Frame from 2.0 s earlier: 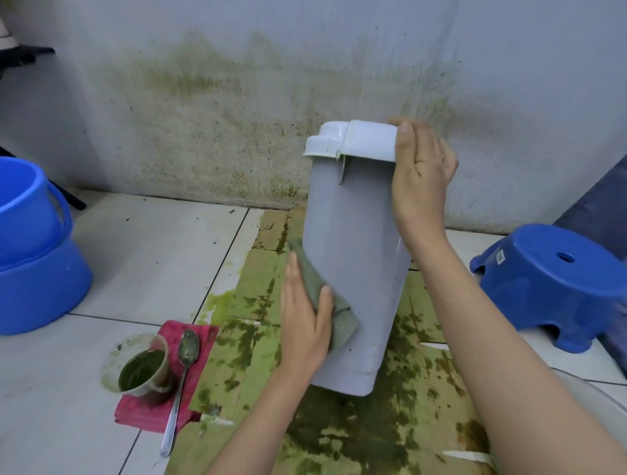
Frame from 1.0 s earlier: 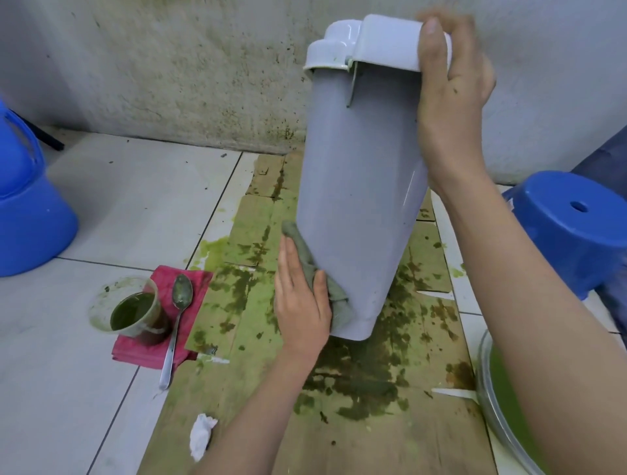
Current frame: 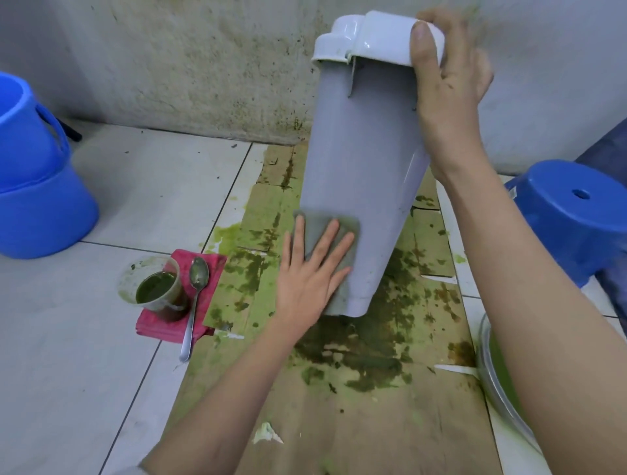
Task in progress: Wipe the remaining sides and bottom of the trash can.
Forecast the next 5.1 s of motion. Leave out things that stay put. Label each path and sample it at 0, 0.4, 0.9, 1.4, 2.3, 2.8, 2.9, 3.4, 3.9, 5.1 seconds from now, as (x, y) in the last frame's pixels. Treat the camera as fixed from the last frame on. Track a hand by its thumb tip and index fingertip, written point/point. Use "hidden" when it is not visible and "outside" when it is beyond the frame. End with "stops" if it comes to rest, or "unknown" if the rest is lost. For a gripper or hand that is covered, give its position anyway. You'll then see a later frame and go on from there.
white lidded trash can: (364, 162) (376, 154) (379, 176) (382, 183) (379, 194) (380, 235) (376, 243) (388, 251) (388, 251) (386, 172)
green cleaning cloth: (328, 255) (335, 227) (356, 145) (355, 139) (325, 248) (311, 317) (285, 320) (417, 271) (418, 281) (422, 145)
left hand: (348, 260)/(346, 224) (359, 228)/(343, 195) (334, 102)/(322, 79) (348, 113)/(324, 82) (338, 244)/(290, 208) (303, 290)/(286, 246) (279, 307)/(266, 261) (450, 257)/(445, 181) (398, 246)/(408, 177) (469, 38)/outside
right hand: (422, 31)/(413, 27) (441, 26)/(428, 27) (443, 35)/(437, 23) (440, 39)/(430, 29) (446, 139)/(440, 114) (417, 261)/(418, 218) (415, 266)/(420, 222) (536, 243)/(545, 192) (456, 296)/(454, 231) (418, 131)/(461, 100)

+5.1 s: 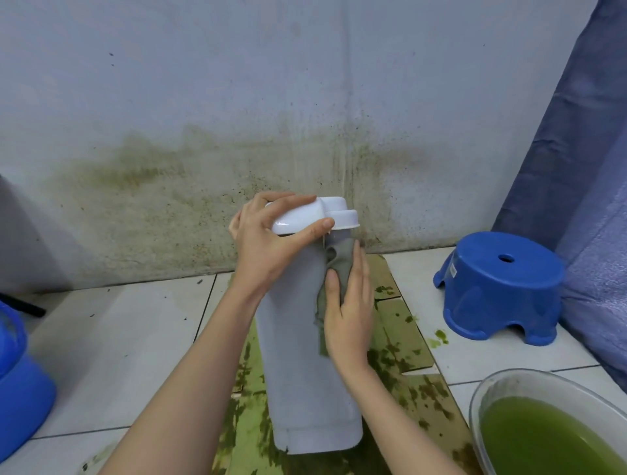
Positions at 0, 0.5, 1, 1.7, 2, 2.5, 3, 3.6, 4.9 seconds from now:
green cleaning cloth: (336, 284) (346, 292) (346, 377) (336, 424) (295, 390) (321, 443) (321, 456) (315, 425) (336, 315)
left hand: (334, 218)/(318, 194) (343, 228)/(325, 204) (335, 217)/(322, 197) (322, 210)/(319, 191) (320, 211)/(319, 193) (322, 214)/(322, 195) (318, 224)/(317, 206) (325, 227)/(323, 207) (333, 219)/(325, 202)
right hand: (329, 274)/(354, 244) (358, 237)/(347, 235) (334, 376)/(363, 342) (313, 429)/(290, 403) (297, 385)/(269, 357) (319, 433)/(301, 402) (330, 443)/(288, 434) (311, 405)/(287, 383) (324, 287)/(347, 259)

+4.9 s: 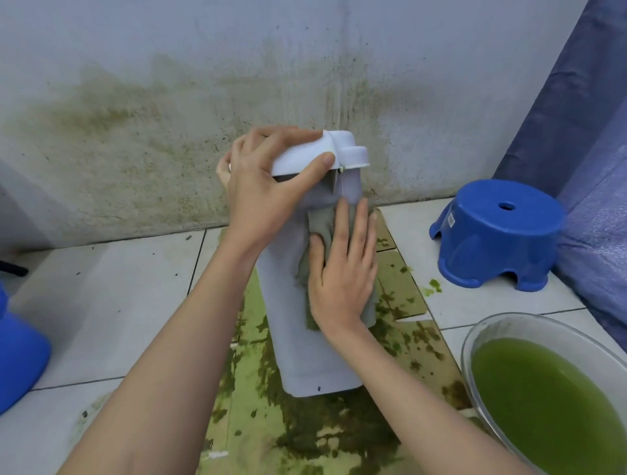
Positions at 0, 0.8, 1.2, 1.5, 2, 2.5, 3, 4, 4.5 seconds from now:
white lidded trash can: (302, 266) (305, 255) (308, 258) (306, 264) (308, 260) (315, 270) (313, 272) (318, 278) (319, 274)
green cleaning cloth: (333, 262) (325, 330) (319, 346) (334, 370) (340, 295) (347, 302) (334, 250) (351, 325) (351, 279)
left hand: (330, 151)/(321, 130) (322, 141)/(313, 124) (328, 149)/(320, 130) (330, 152)/(322, 135) (333, 148)/(322, 130) (331, 160)/(320, 142) (332, 166)/(321, 146) (335, 172)/(320, 155) (340, 170)/(324, 152)
right hand: (320, 233)/(345, 202) (297, 342)/(283, 313) (284, 364)/(269, 342) (317, 388)/(288, 382) (347, 261)/(370, 230) (375, 251)/(364, 250) (357, 189)/(361, 191) (360, 259)/(345, 267) (368, 216)/(348, 223)

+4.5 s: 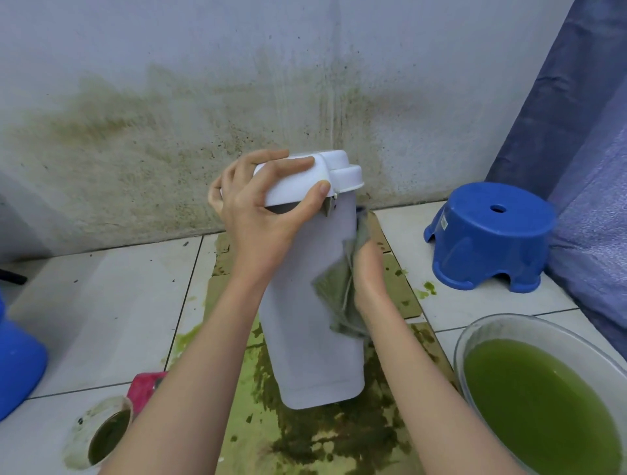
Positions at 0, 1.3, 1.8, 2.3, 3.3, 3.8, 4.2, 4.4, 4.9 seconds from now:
white lidded trash can: (306, 277) (307, 281) (305, 286) (297, 313) stops
green cleaning cloth: (343, 282) (346, 359) (346, 362) (391, 337) (350, 310) (335, 290) (300, 334) (295, 288) (310, 321)
left hand: (325, 176)/(310, 159) (321, 207)/(305, 191) (324, 257)/(305, 236) (328, 384)/(317, 339) (274, 368)/(273, 287) (296, 368)/(281, 287) (190, 310)/(216, 266) (152, 306)/(217, 279) (145, 344)/(200, 285)
right hand: (358, 220)/(339, 226) (361, 300)/(347, 304) (358, 314)/(346, 315) (424, 293)/(381, 273) (290, 302)/(298, 260) (303, 267)/(308, 236) (226, 391)/(236, 304) (192, 291)/(233, 240) (228, 360)/(218, 269)

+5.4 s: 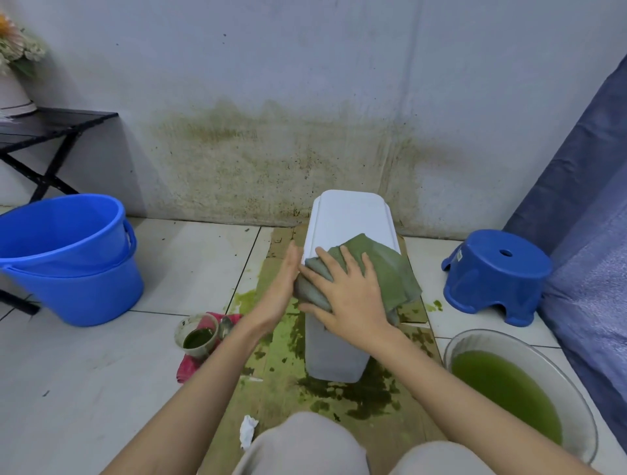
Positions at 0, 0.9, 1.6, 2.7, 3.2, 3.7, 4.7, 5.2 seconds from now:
green cleaning cloth: (362, 276) (352, 290) (359, 302) (353, 258) (324, 253) (309, 324) (310, 280) (312, 289)
left hand: (304, 249)/(305, 241) (360, 255)/(338, 240) (368, 247)/(371, 243) (324, 227)/(319, 218) (322, 237)/(325, 228) (313, 337)/(310, 322) (314, 292)/(318, 270) (311, 306)/(327, 277)
right hand: (297, 301)/(297, 259) (376, 261)/(400, 246) (408, 267)/(414, 277) (387, 241)/(402, 225) (410, 224)/(408, 216) (350, 245)/(344, 235) (352, 248)/(349, 237) (352, 250)/(349, 239)

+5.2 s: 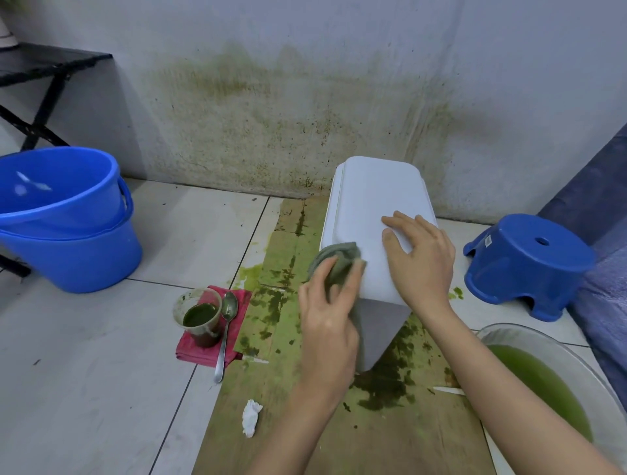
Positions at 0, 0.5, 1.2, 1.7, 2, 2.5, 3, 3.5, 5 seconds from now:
green cleaning cloth: (338, 274) (339, 276) (346, 313) (307, 244) (357, 261) (373, 251) (393, 268) (413, 251) (466, 264)
left hand: (336, 294)/(358, 261) (315, 235)/(304, 214) (313, 283)/(319, 271) (277, 212)/(297, 207) (428, 258)/(428, 243) (374, 143)/(382, 148) (368, 170)/(372, 165) (385, 188)/(373, 168) (354, 197)/(352, 186)
right hand: (388, 229)/(383, 216) (393, 227)/(387, 216) (399, 223)/(388, 213) (401, 225)/(386, 216) (459, 201)/(427, 198) (452, 202)/(454, 187) (407, 255)/(424, 222) (439, 240)/(435, 228) (476, 246)/(485, 217)

